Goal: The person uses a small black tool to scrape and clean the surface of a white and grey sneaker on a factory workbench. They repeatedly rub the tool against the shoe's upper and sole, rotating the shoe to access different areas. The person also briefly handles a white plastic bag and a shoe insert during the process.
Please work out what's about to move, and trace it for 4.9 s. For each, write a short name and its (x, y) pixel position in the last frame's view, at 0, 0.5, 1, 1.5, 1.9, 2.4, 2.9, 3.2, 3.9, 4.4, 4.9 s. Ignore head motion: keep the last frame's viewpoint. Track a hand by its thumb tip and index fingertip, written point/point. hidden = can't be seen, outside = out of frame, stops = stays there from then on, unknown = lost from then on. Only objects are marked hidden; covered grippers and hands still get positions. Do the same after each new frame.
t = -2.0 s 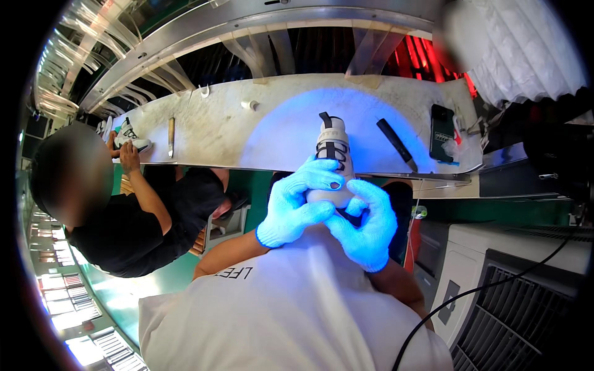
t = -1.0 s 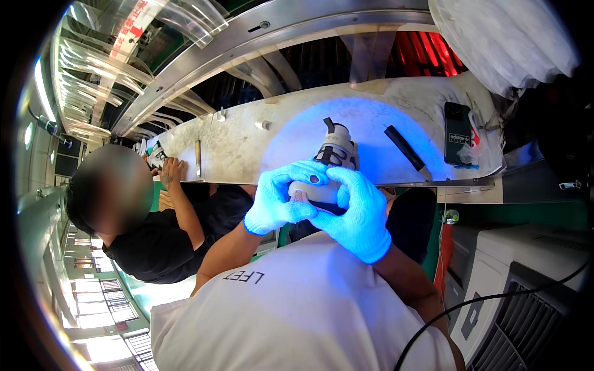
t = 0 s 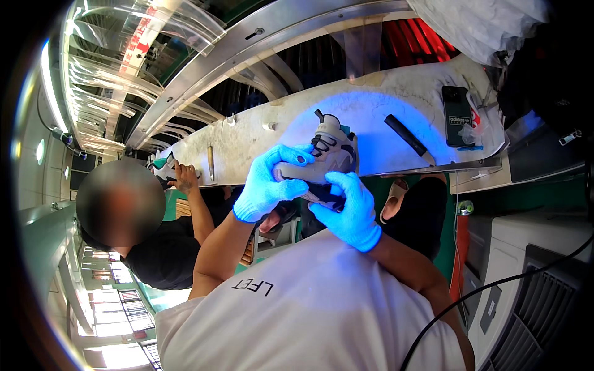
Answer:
white and grey sneaker: (323, 165) (319, 156) (319, 152) (322, 149) (319, 146) (314, 145) (320, 142) (321, 145) (318, 145) (317, 143) (315, 171)
left hand: (306, 188)/(301, 165) (305, 189)/(295, 164) (300, 174)/(297, 148) (300, 178)/(298, 153) (294, 176)/(293, 150) (299, 166)/(298, 142) (309, 175)/(311, 134) (307, 172)/(310, 140) (310, 169)/(300, 139) (326, 160)/(299, 134) (293, 204)/(301, 156)
right hand: (312, 206)/(330, 173) (311, 191)/(325, 159) (309, 189)/(331, 165) (313, 185)/(333, 169) (310, 183)/(331, 156) (298, 179)/(315, 150) (309, 173)/(331, 138) (318, 177)/(334, 142) (312, 176)/(327, 142) (311, 177)/(325, 141) (323, 206)/(348, 160)

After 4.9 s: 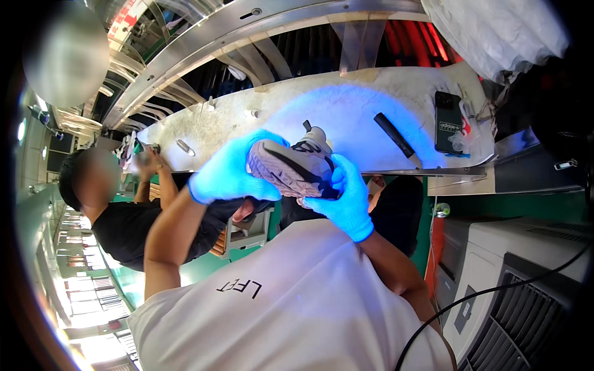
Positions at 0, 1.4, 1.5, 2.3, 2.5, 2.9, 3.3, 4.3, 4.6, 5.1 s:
white and grey sneaker: (299, 165) (287, 186) (283, 186) (277, 190) (286, 190) (308, 180) (322, 184) (338, 195) (334, 190) (323, 188)
left hand: (276, 200)/(286, 149) (301, 229)/(287, 205) (294, 229)/(278, 208) (284, 232)/(269, 215) (292, 247)/(285, 232) (310, 238)/(301, 225) (325, 243)/(314, 224) (341, 242)/(347, 218) (342, 240)/(345, 213) (327, 222)/(322, 170)
right hand: (304, 202)/(333, 155) (271, 217)/(274, 179) (268, 220)/(272, 181) (265, 239)/(272, 191) (266, 234)/(278, 189) (301, 246)/(299, 200) (324, 253)/(326, 212) (352, 239)/(350, 207) (351, 231)/(345, 206) (322, 224)/(333, 170)

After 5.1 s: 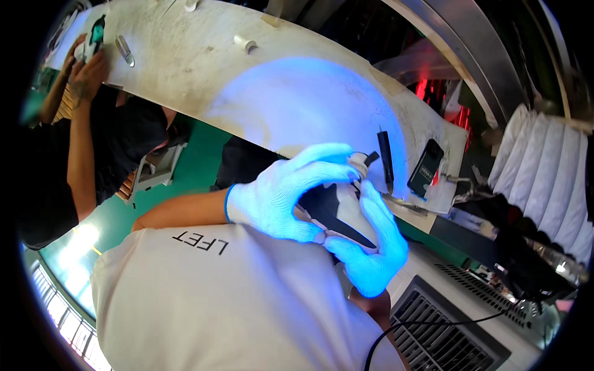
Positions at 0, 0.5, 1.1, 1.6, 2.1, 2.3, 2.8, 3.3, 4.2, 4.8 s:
white and grey sneaker: (334, 204) (326, 176) (345, 175) (334, 146) (324, 146) (325, 145) (328, 147) (332, 147) (318, 136) (388, 154)
left hand: (320, 236)/(339, 183) (319, 223)/(306, 203) (357, 225)/(369, 199) (347, 203)/(357, 180) (287, 179)/(298, 140) (300, 165)/(301, 142) (304, 169)/(311, 150) (309, 176)/(321, 148) (283, 128)/(303, 94) (371, 181)/(394, 124)
right hand: (322, 242)/(363, 198) (308, 230)/(318, 199) (348, 242)/(357, 236) (332, 198)/(351, 174) (330, 180)/(349, 147) (330, 179)/(347, 147) (329, 181)/(347, 149) (335, 184)/(349, 149) (366, 138)/(364, 131) (422, 157)/(417, 118)

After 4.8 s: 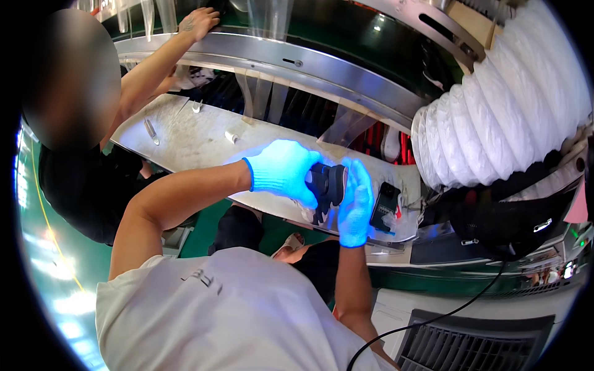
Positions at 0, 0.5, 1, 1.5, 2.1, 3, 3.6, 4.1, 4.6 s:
white and grey sneaker: (327, 187) (334, 191) (328, 192) (321, 165) (270, 243) (268, 237) (267, 239) (266, 237) (275, 230)
left hand: (312, 204)/(323, 165) (324, 208)/(333, 168) (314, 206)/(331, 172) (328, 203)/(302, 164) (260, 252)/(265, 238) (257, 261)/(253, 243) (253, 261)/(250, 241) (263, 263)/(268, 219) (267, 265)/(277, 203)
right hand: (353, 183)/(350, 161) (345, 193)/(361, 153) (345, 193)/(349, 165) (335, 166)/(348, 158) (267, 266)/(279, 245) (257, 266)/(271, 245) (261, 257)/(270, 251) (261, 252)/(282, 228) (258, 263)/(293, 210)

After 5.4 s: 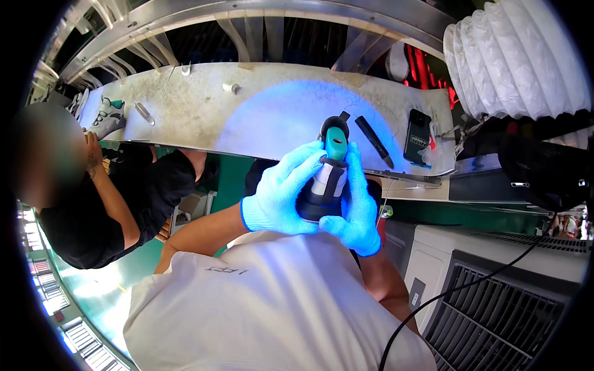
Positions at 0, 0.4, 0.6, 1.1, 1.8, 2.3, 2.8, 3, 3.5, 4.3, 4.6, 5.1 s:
white and grey sneaker: (327, 176) (332, 175) (324, 172) (280, 159) (264, 144) (265, 149) (282, 142) (281, 139) (278, 138) (283, 134) (285, 135) (280, 128)
black scraping tool: (374, 141) (374, 141) (374, 141) (370, 131) (291, 115) (302, 117) (335, 120) (336, 121) (333, 126) (330, 127) (332, 130) (323, 114)
left hand: (324, 213)/(327, 152) (332, 211)/(332, 157) (331, 208)/(318, 148) (273, 201)/(256, 134) (270, 186)/(258, 117) (277, 184)/(269, 114) (291, 192)/(280, 124) (293, 187)/(279, 122) (283, 173)/(269, 127) (283, 159)/(275, 115) (282, 161)/(277, 118) (267, 148)/(255, 111)
right hand: (319, 219)/(352, 147) (328, 213)/(348, 148) (319, 207)/(342, 149) (359, 133)/(376, 112) (320, 70)/(296, 86) (340, 86)/(313, 104) (361, 98)/(342, 111) (363, 100)/(341, 107) (359, 106)/(337, 112) (362, 99)/(343, 109) (355, 97)/(346, 115) (332, 73)/(331, 87)

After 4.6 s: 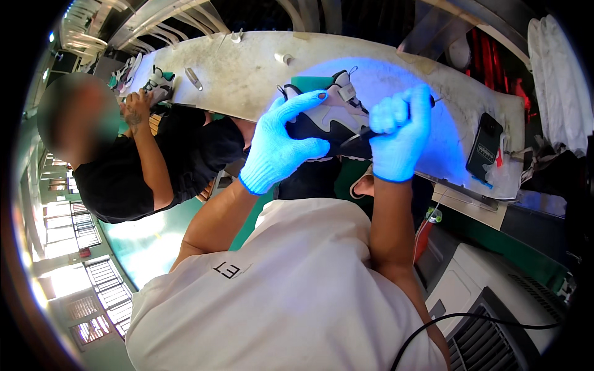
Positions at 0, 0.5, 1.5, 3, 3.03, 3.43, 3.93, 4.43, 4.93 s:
white and grey sneaker: (332, 119) (331, 109) (321, 106) (365, 123) (363, 124) (361, 124) (364, 128) (366, 124) (365, 128)
black scraping tool: (388, 122) (380, 98) (412, 126) (404, 100) (401, 101) (407, 112) (420, 120) (410, 159) (410, 159)
left hand: (324, 149)/(325, 99) (314, 129)/(307, 87) (362, 139)/(370, 107) (363, 157)/(388, 93) (365, 157)/(388, 94) (363, 159)/(385, 100) (366, 157)/(387, 108) (358, 162)/(383, 111) (356, 163)/(375, 120)
right hand: (420, 87)/(407, 107) (397, 54)/(394, 70) (416, 97)/(415, 103) (405, 71)/(398, 80) (397, 71)/(391, 82) (407, 78)/(402, 98) (424, 87)/(422, 105) (379, 164)/(422, 134) (369, 153)/(390, 124)

